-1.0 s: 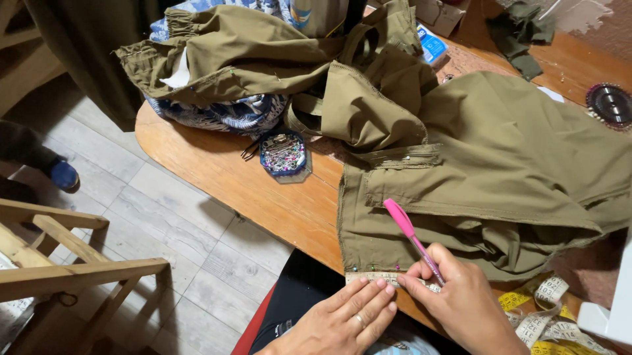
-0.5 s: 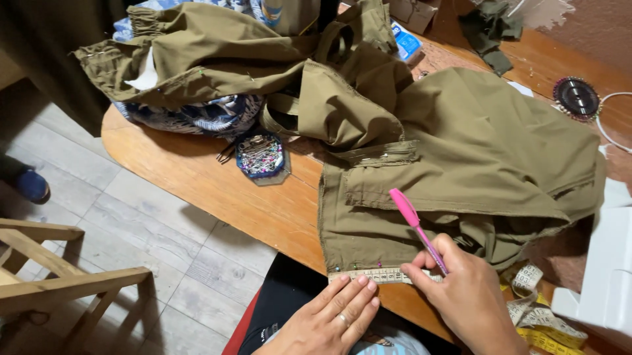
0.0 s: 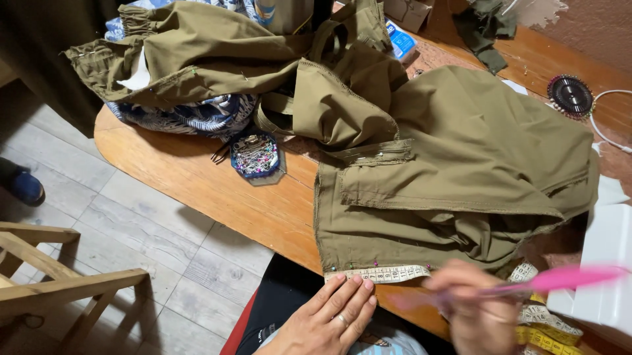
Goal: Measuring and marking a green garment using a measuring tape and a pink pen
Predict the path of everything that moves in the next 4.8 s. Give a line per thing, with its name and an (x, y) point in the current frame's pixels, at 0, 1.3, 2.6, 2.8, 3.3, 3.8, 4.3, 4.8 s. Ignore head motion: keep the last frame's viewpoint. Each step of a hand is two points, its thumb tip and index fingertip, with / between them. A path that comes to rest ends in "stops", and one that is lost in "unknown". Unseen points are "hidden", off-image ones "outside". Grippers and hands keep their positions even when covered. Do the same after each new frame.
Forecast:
pink pen: (523, 286) (448, 292) (444, 292) (444, 292) (415, 291) (417, 293) (402, 297) (395, 296)
white and yellow measuring tape: (387, 274) (368, 276) (369, 276) (370, 276) (369, 279) (376, 296) (367, 284) (364, 279)
left hand: (355, 318)/(375, 298) (358, 316)/(375, 300) (366, 312)/(376, 299) (365, 312)/(377, 300) (364, 314)/(371, 306) (350, 308)/(355, 300) (348, 282)/(352, 270) (355, 284)/(356, 270)
right hand: (461, 292)/(434, 287) (386, 271)/(393, 270) (385, 272)/(391, 270) (385, 274)/(391, 271) (396, 285)/(392, 285) (377, 314)/(394, 295) (389, 317)/(384, 318) (381, 308)/(376, 308)

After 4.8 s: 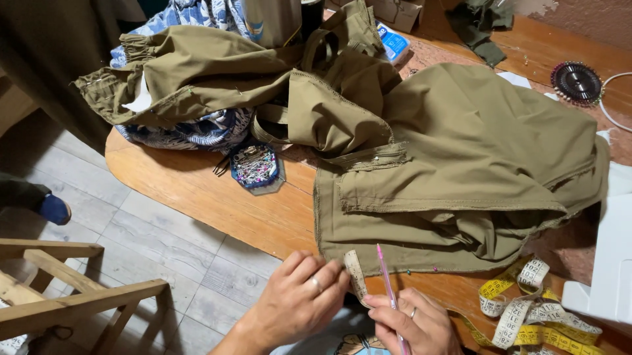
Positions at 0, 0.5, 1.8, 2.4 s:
left hand: (348, 288)/(349, 275) (350, 295)/(357, 288) (353, 298)/(358, 294) (359, 297)/(356, 294)

